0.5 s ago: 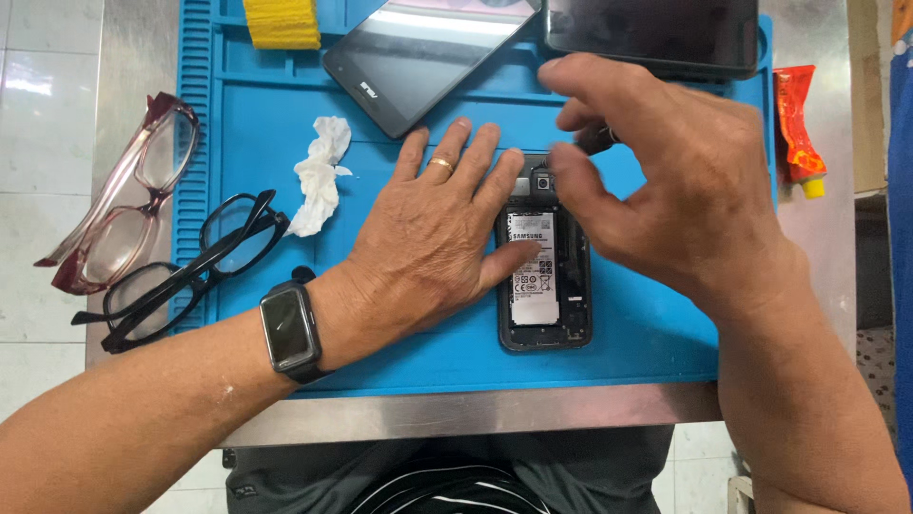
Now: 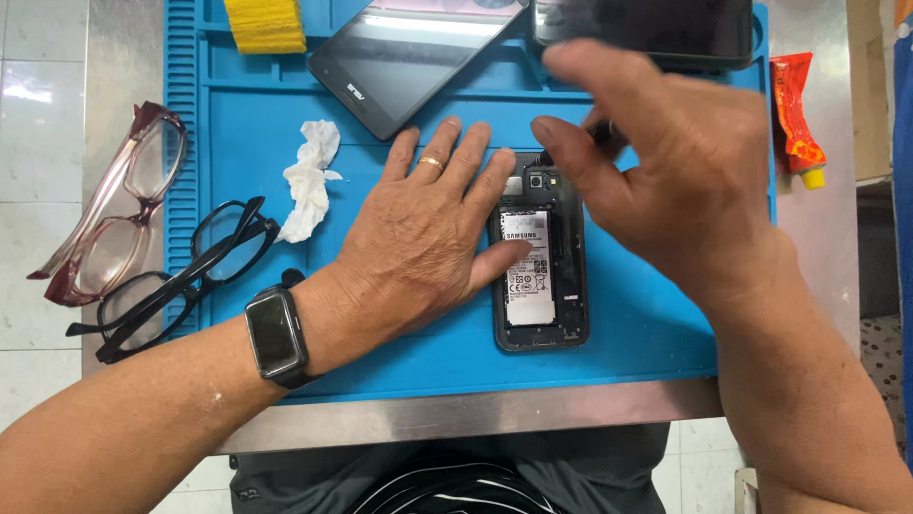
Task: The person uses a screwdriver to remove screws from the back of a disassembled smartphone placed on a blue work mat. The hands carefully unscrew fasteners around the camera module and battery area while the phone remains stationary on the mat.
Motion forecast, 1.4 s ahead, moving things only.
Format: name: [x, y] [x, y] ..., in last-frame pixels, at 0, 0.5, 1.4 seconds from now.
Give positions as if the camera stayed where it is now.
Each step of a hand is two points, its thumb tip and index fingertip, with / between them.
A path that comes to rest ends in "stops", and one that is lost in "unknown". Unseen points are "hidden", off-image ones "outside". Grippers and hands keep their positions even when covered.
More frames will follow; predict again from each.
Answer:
right hand: [543, 123]/[555, 56] [576, 124]/[564, 25] [572, 107]/[563, 51]

